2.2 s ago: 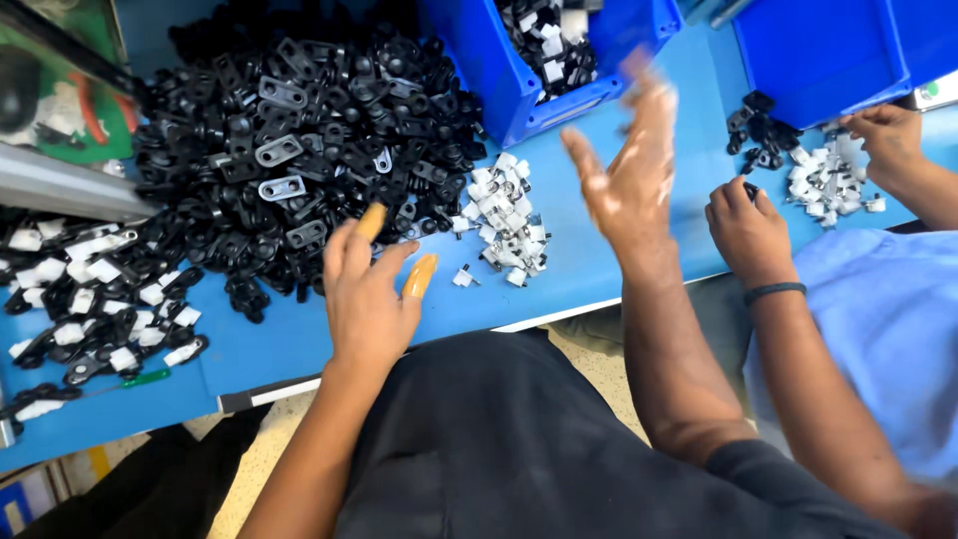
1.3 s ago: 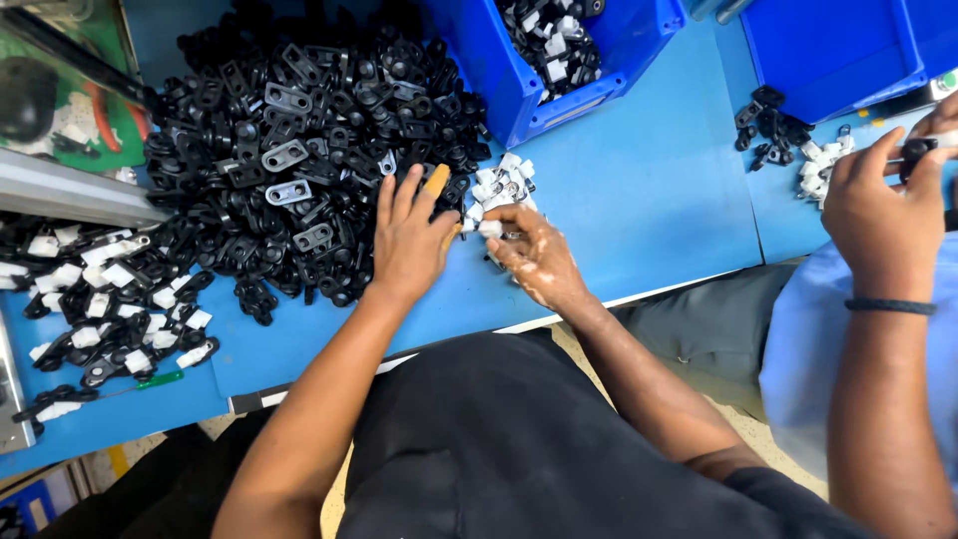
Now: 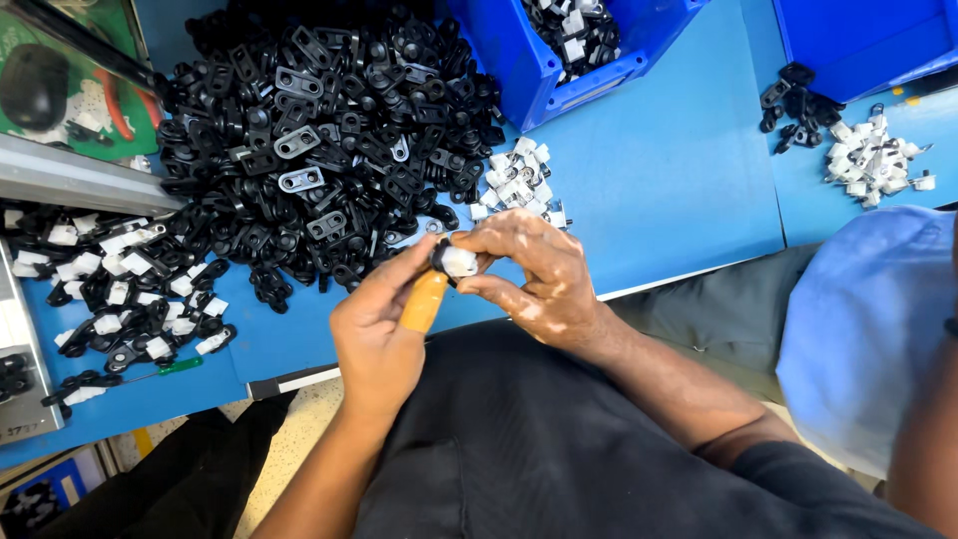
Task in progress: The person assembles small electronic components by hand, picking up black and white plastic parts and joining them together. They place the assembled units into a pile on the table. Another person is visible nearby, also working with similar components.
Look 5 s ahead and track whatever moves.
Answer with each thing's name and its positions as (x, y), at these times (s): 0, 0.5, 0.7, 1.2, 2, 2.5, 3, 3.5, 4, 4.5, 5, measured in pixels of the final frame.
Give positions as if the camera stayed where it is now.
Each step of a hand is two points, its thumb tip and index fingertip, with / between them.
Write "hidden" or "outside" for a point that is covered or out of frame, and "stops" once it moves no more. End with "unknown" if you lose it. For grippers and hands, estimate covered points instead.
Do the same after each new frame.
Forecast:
white plastic part with metal tab: (460, 262) (464, 272) (467, 271) (489, 264) (485, 240) (494, 282) (510, 286) (485, 276) (489, 275) (493, 281) (483, 284)
black oval plastic part: (440, 256) (449, 282) (452, 269) (466, 270) hidden hidden hidden hidden (486, 258) (484, 252) (480, 246)
left hand: (436, 287)/(425, 244) (430, 280)/(415, 256) (455, 287)/(442, 269) (443, 280)/(442, 278) (441, 283)/(437, 267) (444, 312)/(453, 291) (453, 321)/(460, 303) (444, 293)/(452, 267) (460, 273)/(474, 282) (452, 290)/(463, 270) (458, 289)/(463, 253)
right hand: (460, 288)/(463, 244) (460, 283)/(474, 254) (462, 283)/(480, 258) (471, 279)/(503, 249) (492, 220)/(520, 193) (502, 270)/(530, 232) (514, 273)/(527, 245) (496, 262)/(517, 237) (501, 260)/(512, 245) (488, 257)/(506, 253) (480, 252)/(495, 245)

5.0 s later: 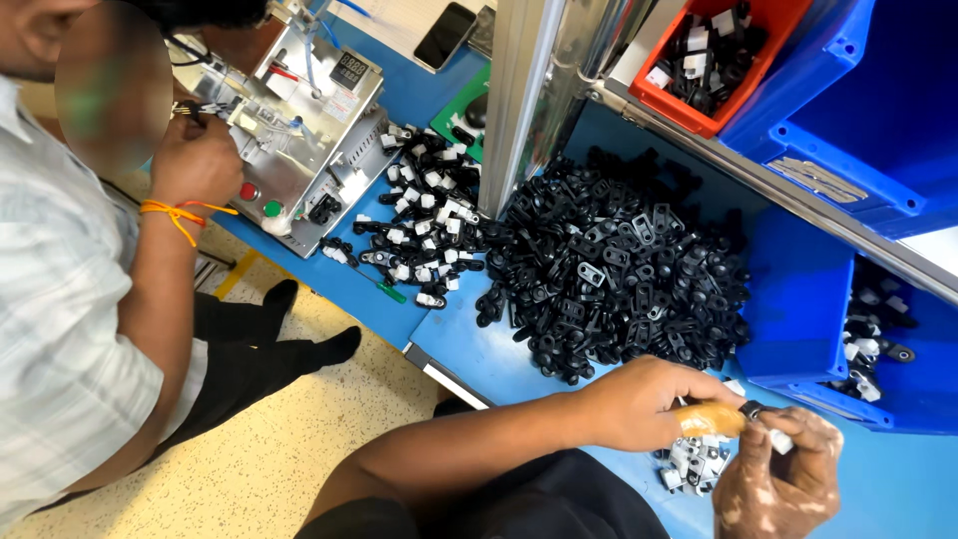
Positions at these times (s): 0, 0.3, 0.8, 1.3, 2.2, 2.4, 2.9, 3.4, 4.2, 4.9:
white plastic part with metal tab: (778, 440) (725, 433) (707, 442) (708, 466) (704, 451) (703, 437) (938, 427) hidden hidden hidden
black oval plastic part: (753, 412) hidden hidden hidden (707, 435) (716, 425) (923, 416) hidden hidden hidden
white plastic part with metal tab: hidden hidden hidden hidden hidden hidden hidden hidden (670, 394) (725, 421)
left hand: (708, 422)/(735, 404) (715, 410)/(710, 400) (705, 419)/(715, 406) (715, 447)/(705, 429) (685, 406)/(707, 424) (674, 391)/(688, 414) (655, 348)/(664, 354) (650, 365)/(658, 353) (631, 396)/(654, 384) (625, 463)/(645, 441)
right hand: (749, 416)/(759, 422) (711, 437)/(739, 415) (684, 446)/(721, 430) (694, 465)/(737, 455) (662, 452)/(739, 445) (662, 444)/(750, 415) (887, 426)/outside (647, 405)/(663, 393) (654, 399)/(671, 384) (712, 421)/(730, 409)

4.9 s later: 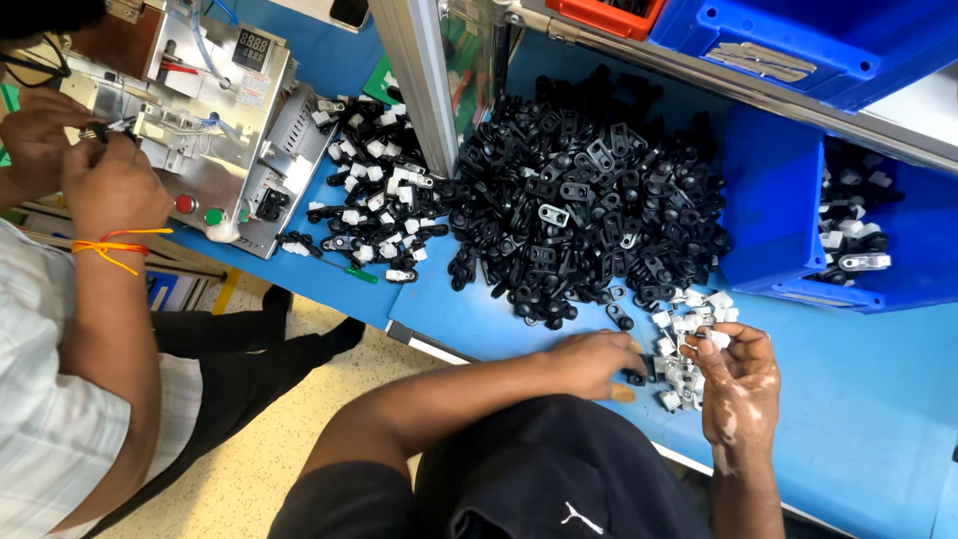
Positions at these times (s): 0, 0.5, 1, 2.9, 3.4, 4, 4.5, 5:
white plastic part with metal tab: (716, 340) (706, 347) (672, 354) hidden hidden hidden (744, 356) (742, 402)
black oval plastic part: (635, 374) (644, 364) (655, 351) hidden hidden hidden (729, 343) (705, 392)
left hand: (627, 399)/(643, 374) (627, 339)/(635, 335) (645, 363)/(653, 335) (806, 350)/(809, 356) unknown
right hand: (703, 343)/(719, 327) (688, 351)/(707, 334) (662, 363)/(681, 346) outside outside outside (732, 354)/(771, 342) (714, 391)/(761, 388)

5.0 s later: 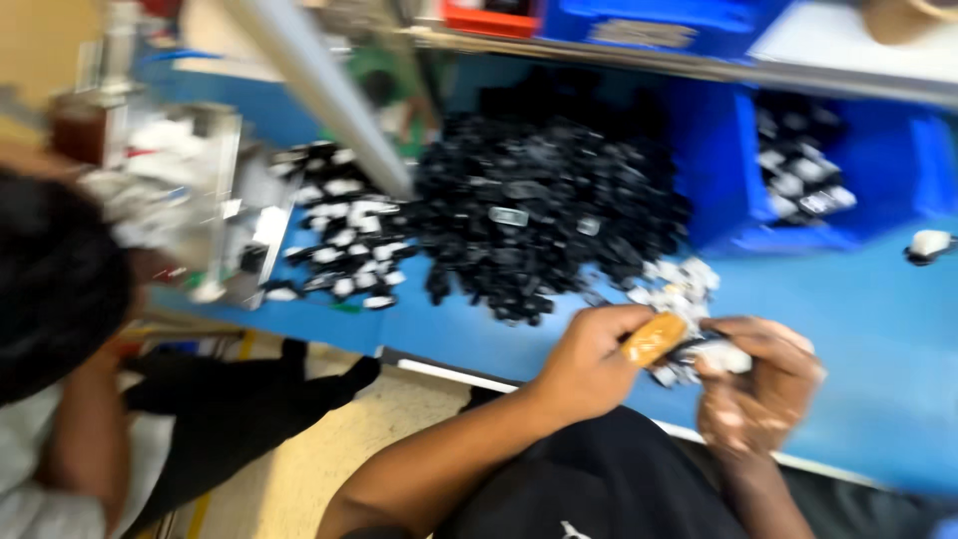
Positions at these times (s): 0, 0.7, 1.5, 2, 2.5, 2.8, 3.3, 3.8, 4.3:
white plastic part with metal tab: (721, 358) (723, 365) (648, 371) (656, 353) (704, 373) hidden hidden hidden hidden
black oval plastic part: (683, 356) (702, 354) (659, 344) (678, 335) (700, 343) hidden hidden hidden hidden
black oval plastic part: hidden hidden (648, 280) (648, 280) (648, 280) (648, 280) (632, 282) (647, 296) (682, 305)
white plastic part with metal tab: hidden hidden hidden hidden hidden hidden (639, 270) (650, 300) (650, 304)
left hand: (665, 343)/(671, 336) (651, 356)/(660, 342) (642, 329)/(646, 346) (662, 328)/(656, 336) (623, 295)/(635, 308) (618, 296)/(618, 274) (592, 282)/(604, 265) (605, 287)/(614, 297) (626, 310)/(632, 291)
right hand: (691, 353)/(738, 340) (690, 343)/(702, 344) (618, 385)/(681, 361) (629, 372)/(711, 329) (684, 401)/(716, 318) (729, 283)/(769, 253) (642, 285)/(646, 264) (657, 311)/(661, 289) (655, 315)/(659, 288)

